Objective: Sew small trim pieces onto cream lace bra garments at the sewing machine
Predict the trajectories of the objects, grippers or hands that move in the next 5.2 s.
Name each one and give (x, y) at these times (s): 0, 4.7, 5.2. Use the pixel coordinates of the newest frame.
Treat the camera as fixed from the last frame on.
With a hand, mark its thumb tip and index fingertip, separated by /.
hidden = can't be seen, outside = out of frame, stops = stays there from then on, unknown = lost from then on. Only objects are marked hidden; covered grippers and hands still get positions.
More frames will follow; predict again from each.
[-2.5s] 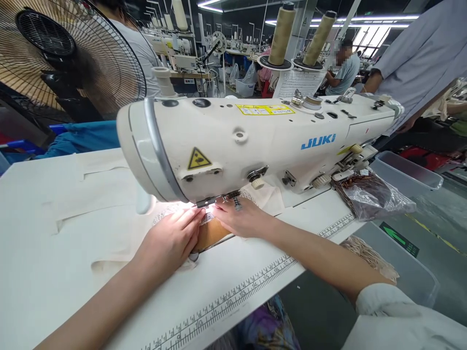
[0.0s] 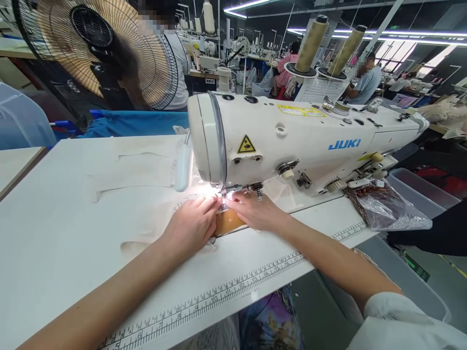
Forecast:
small brown trim strip: hidden (351, 211) (336, 218)
right hand: (240, 205)/(228, 201) (359, 216)/(357, 220) (346, 217)/(339, 215)

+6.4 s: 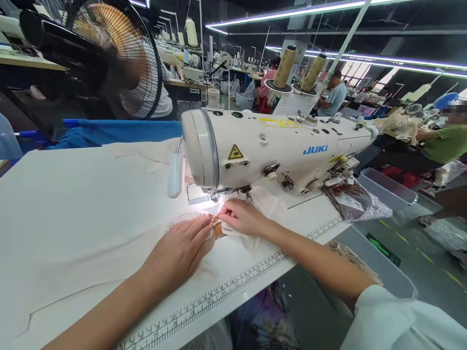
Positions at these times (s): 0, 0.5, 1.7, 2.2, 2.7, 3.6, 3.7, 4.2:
cream lace bra garment: (213, 222) (216, 221) (216, 217) (215, 213) (213, 207) stops
left hand: (206, 241)/(216, 226) (200, 241)/(222, 216) (204, 241)/(219, 226) (202, 234)/(218, 220) (198, 221)/(215, 210) stops
right hand: (223, 216)/(228, 221) (224, 215)/(229, 218) (230, 223)/(222, 219) (229, 220)/(224, 217) (227, 210)/(225, 211) (227, 211)/(226, 211) stops

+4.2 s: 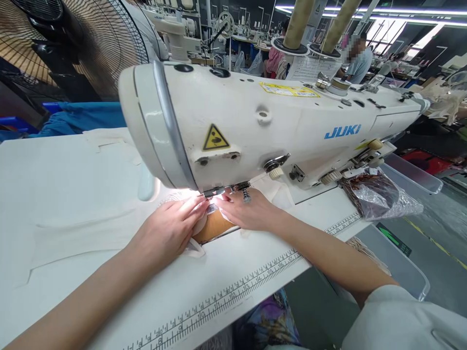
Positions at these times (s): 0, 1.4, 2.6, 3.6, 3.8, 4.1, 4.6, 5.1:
right hand: (224, 206)/(225, 208) (224, 205)/(226, 206) (225, 206)/(224, 207) (227, 201)/(224, 205) (229, 197)/(223, 204) (226, 194)/(227, 205) (222, 195)/(220, 199) (220, 194)/(220, 199)

